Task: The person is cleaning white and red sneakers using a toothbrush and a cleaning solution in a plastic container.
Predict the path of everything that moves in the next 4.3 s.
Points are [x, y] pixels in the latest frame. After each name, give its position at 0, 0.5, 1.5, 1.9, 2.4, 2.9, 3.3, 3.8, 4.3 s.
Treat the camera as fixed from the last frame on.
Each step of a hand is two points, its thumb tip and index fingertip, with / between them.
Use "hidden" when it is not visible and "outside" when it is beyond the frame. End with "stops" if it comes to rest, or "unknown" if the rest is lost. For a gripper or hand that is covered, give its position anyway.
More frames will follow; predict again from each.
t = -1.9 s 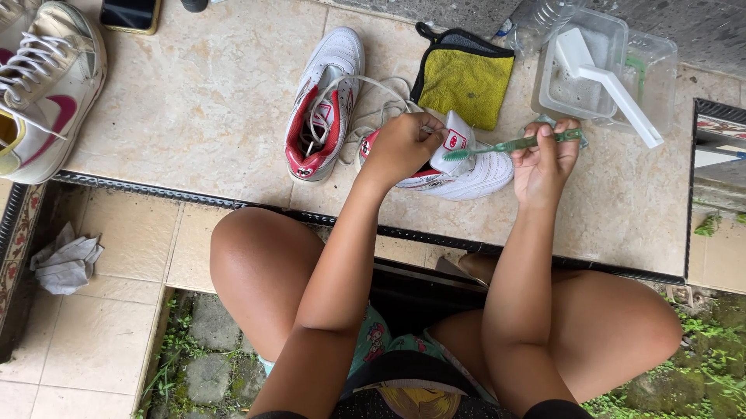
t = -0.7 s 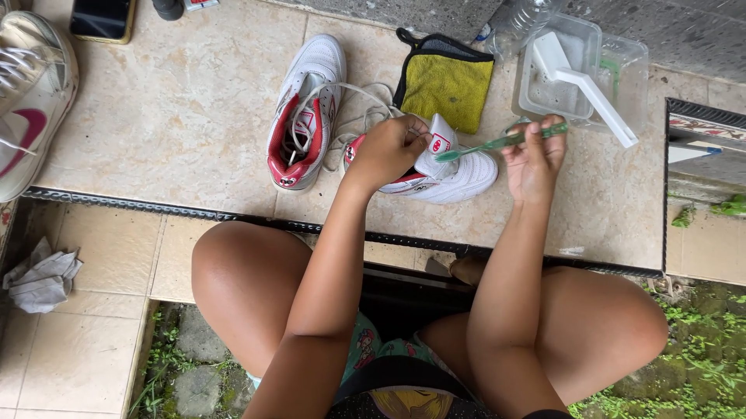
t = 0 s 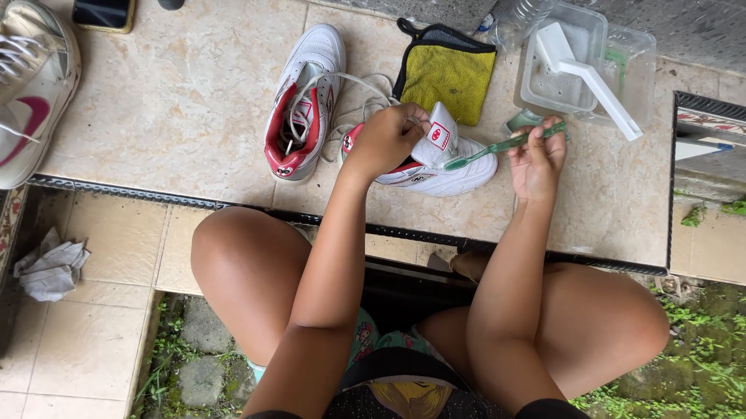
green toothbrush: [506, 144] [591, 137] [502, 132] [504, 129] [504, 135] [497, 136] [508, 132] [501, 126] [595, 154]
left hand: [424, 129]/[430, 125] [429, 124]/[434, 124] [428, 144]/[436, 141] [425, 145]/[432, 145] [428, 144]/[432, 144] [423, 142]/[428, 147] [422, 149]/[429, 153] [423, 148]/[428, 149] [428, 137]/[421, 145]
right hand: [541, 125]/[546, 126] [629, 142]/[632, 146] [546, 119]/[546, 118] [544, 111]/[547, 113] [542, 116]/[549, 117] [530, 113]/[540, 119] [540, 113]/[554, 120] [533, 108]/[540, 116] [628, 164]/[636, 170]

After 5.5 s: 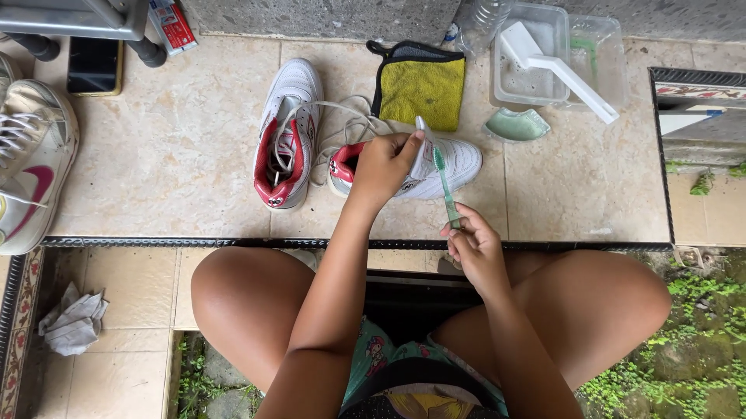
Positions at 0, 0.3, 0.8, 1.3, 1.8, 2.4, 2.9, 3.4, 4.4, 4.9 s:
green toothbrush: [448, 198] [457, 204] [439, 197] [447, 193] [441, 190] [437, 182] [423, 181] [444, 180] [448, 195] [441, 196]
left hand: [417, 136]/[417, 164] [411, 139]/[417, 155] [404, 154]/[399, 151] [403, 152]/[402, 152] [404, 157]/[401, 155] stops
right hand: [454, 234]/[453, 206] [461, 228]/[462, 196] [445, 229]/[442, 201] [449, 222]/[449, 195] [446, 223]/[444, 192] [443, 215]/[440, 182] [437, 215]/[427, 183] [455, 207]/[446, 175] [450, 226]/[451, 198] [447, 231]/[445, 199]

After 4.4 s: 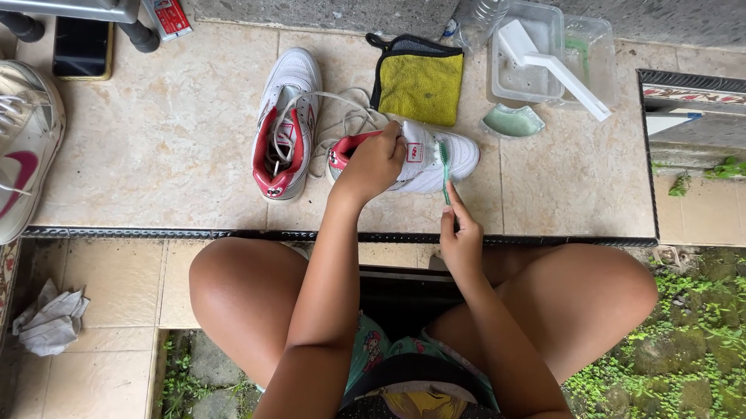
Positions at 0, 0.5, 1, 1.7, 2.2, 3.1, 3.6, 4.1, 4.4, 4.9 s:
white and red unlaced sneaker: [410, 161] [411, 159] [410, 161] [410, 186] stops
green toothbrush: [446, 185] [440, 186] [439, 187] [506, 190] [534, 147] [521, 147] [528, 140] [522, 139] [526, 135] [545, 131]
left hand: [402, 144]/[402, 146] [403, 148]/[400, 148] [403, 142]/[402, 144] [402, 158]/[396, 166] [386, 139]/[394, 116] [326, 105]/[338, 85] [390, 80]/[376, 77] [389, 98]/[373, 97] [386, 100]/[373, 101] [434, 81]/[416, 76]
right hand: [448, 217]/[449, 188] [445, 221]/[443, 189] [445, 220]/[442, 189] [501, 215]/[510, 202] [547, 166]/[546, 157] [526, 169]/[531, 157] [534, 163]/[538, 146] [526, 159]/[517, 142] [533, 157]/[526, 138] [555, 154]/[550, 132]

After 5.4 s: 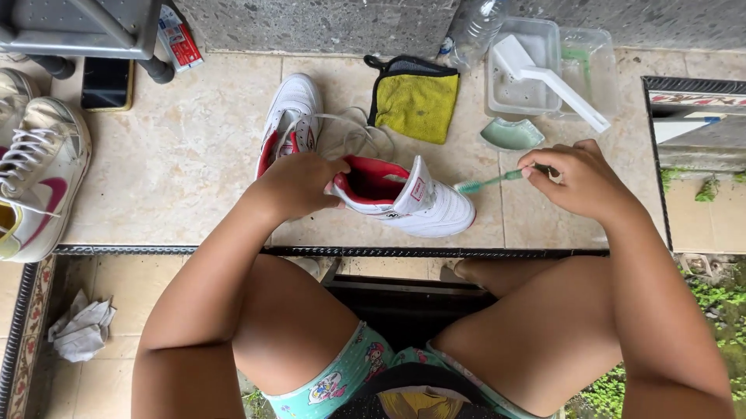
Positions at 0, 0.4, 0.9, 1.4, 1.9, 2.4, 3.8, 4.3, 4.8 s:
white and red unlaced sneaker: [406, 199] [400, 179] [401, 180] [401, 179] [400, 180] [400, 181] [397, 178] stops
green toothbrush: [507, 177] [469, 198] [466, 195] [459, 196] [447, 208] [419, 201] [449, 216] [449, 211] [456, 202]
left hand: [341, 205]/[345, 176] [357, 143]/[365, 121] [359, 137]/[367, 122] [360, 138]/[369, 120] [360, 136]/[370, 119] [357, 139]/[368, 118] [346, 128]/[361, 112] [351, 128]/[363, 107] [354, 131]/[361, 105]
right hand: [528, 172]/[523, 173] [473, 175]/[491, 194] [469, 168]/[489, 188] [469, 172]/[482, 191] [459, 184]/[467, 197] [433, 176]/[445, 194] [452, 194]/[469, 216] [453, 188]/[463, 210] [461, 179]/[467, 198]

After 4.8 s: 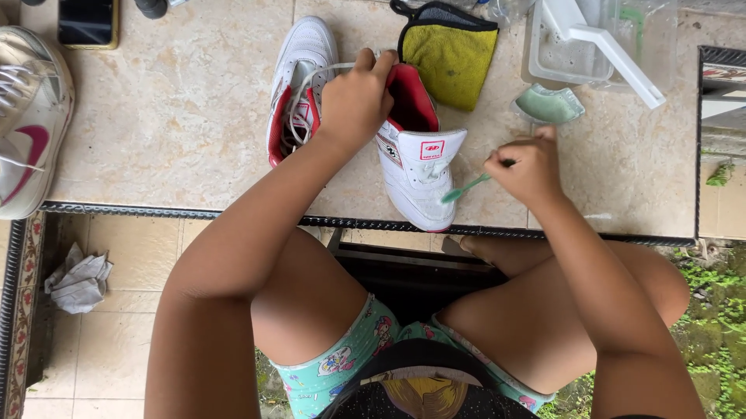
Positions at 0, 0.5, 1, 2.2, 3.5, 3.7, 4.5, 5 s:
green toothbrush: [483, 178] [482, 168] [465, 180] [486, 168] [577, 125] [586, 117] [491, 188] [487, 196]
left hand: [378, 92]/[389, 62] [381, 92]/[387, 64] [382, 91]/[388, 64] [382, 98]/[387, 66] [388, 97]/[386, 63] [387, 97]/[388, 59] [394, 87]/[398, 61] [392, 85]/[399, 60]
right hand: [491, 153]/[496, 174] [486, 145]/[494, 160] [472, 160]/[482, 130] [498, 150]/[502, 131] [612, 122]/[610, 128] [617, 119]/[618, 129] [517, 161]/[523, 177] [503, 169]/[513, 184]

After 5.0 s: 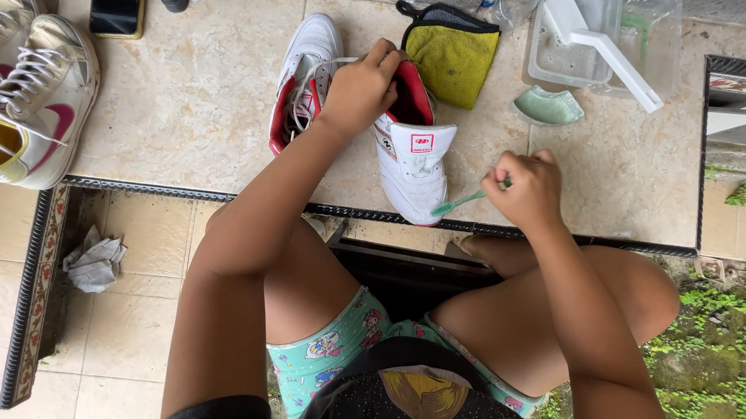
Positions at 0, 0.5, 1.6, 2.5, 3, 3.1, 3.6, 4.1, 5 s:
green toothbrush: [480, 194] [455, 189] [409, 186] [413, 195] [403, 180] [396, 166] [409, 182] [449, 199] [508, 216]
left hand: [391, 82]/[399, 59] [390, 86]/[401, 61] [387, 76]/[416, 59] [393, 77]/[414, 59] [392, 76]/[411, 62] [391, 77]/[411, 62] [387, 76]/[408, 63] [383, 77]/[410, 61] [369, 75]/[385, 42]
right hand: [497, 168]/[505, 183] [461, 162]/[477, 174] [399, 148]/[420, 169] [412, 155]/[429, 181] [399, 141]/[415, 166] [404, 124]/[408, 147] [412, 150]/[427, 178] [451, 163]/[473, 191] [513, 227]/[488, 220]

